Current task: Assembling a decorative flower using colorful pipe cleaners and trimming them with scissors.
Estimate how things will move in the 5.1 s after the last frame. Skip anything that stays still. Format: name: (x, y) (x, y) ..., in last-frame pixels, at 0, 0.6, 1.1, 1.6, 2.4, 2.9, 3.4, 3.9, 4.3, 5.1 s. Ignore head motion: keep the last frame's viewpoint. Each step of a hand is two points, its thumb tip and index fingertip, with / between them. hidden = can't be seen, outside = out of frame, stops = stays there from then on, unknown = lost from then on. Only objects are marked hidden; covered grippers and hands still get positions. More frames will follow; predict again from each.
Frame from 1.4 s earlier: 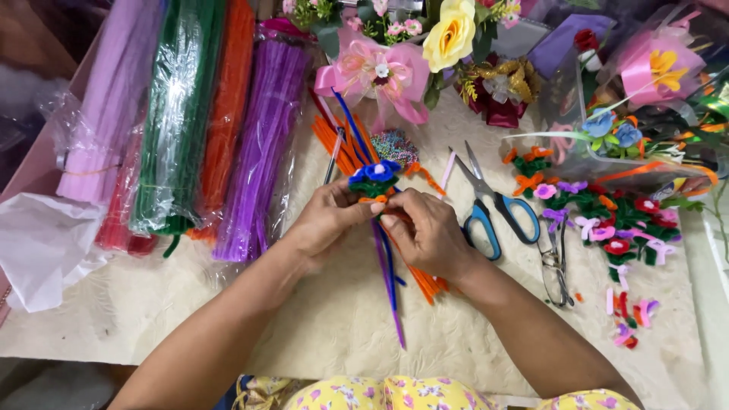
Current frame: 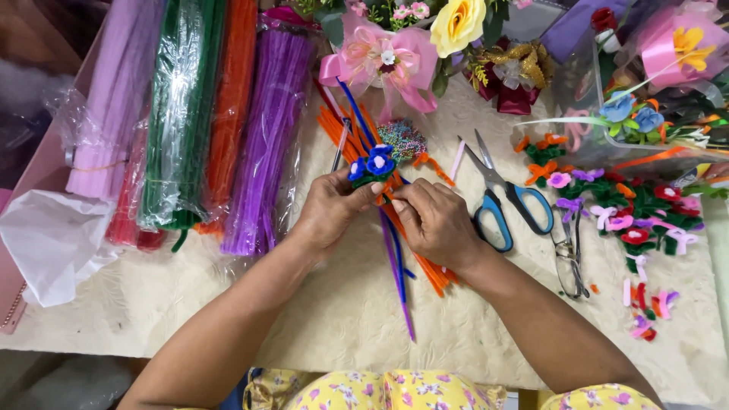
blue pipe-cleaner flower bouquet: (372, 171) (380, 173) (368, 162) (378, 151) (377, 98) (363, 84) (380, 101) (394, 110) (400, 115) (403, 115)
blue and black scissors: (498, 187) (498, 187) (498, 187) (501, 198) (540, 202) (466, 231) (421, 172) (429, 168) (433, 171) (441, 180)
single orange pipe cleaner: hidden hidden (434, 209) (472, 196) (481, 113) (462, 82) (493, 106) (506, 116) (509, 105) (440, 175)
left hand: (384, 184)/(380, 179) (394, 194)/(391, 171) (379, 183)/(374, 164) (394, 180)/(389, 159) (398, 127)/(390, 111) (387, 112)/(380, 94) (403, 129)/(397, 113) (410, 138)/(405, 123) (415, 143)/(409, 125) (417, 143)/(412, 124)
right hand: (394, 200)/(392, 197) (401, 198)/(396, 200) (473, 161)/(470, 148) (510, 233)/(524, 207) (534, 233)/(568, 205) (469, 224)/(450, 232) (418, 201)/(408, 188) (419, 208)/(407, 194) (419, 202)/(411, 213) (418, 201)/(412, 218)

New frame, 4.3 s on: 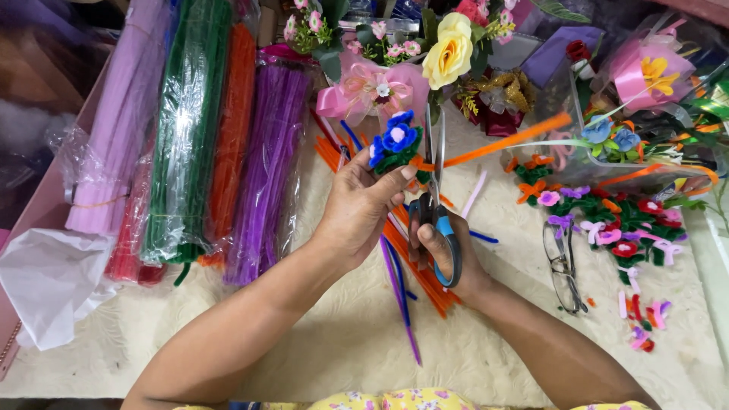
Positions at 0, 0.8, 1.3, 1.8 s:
blue pipe-cleaner flower bouquet: (396, 145) (399, 144) (396, 142) (409, 157)
blue and black scissors: (435, 202) (443, 209) (504, 208) (481, 211)
single orange pipe cleaner: (505, 142) (444, 207) stops
left hand: (412, 171)/(406, 154) (414, 171)/(408, 152) (405, 162)/(406, 149) (416, 187)/(412, 160)
right hand: (419, 226)/(410, 237) (418, 226)/(412, 241) (490, 219)/(518, 238) (475, 213)/(486, 202)

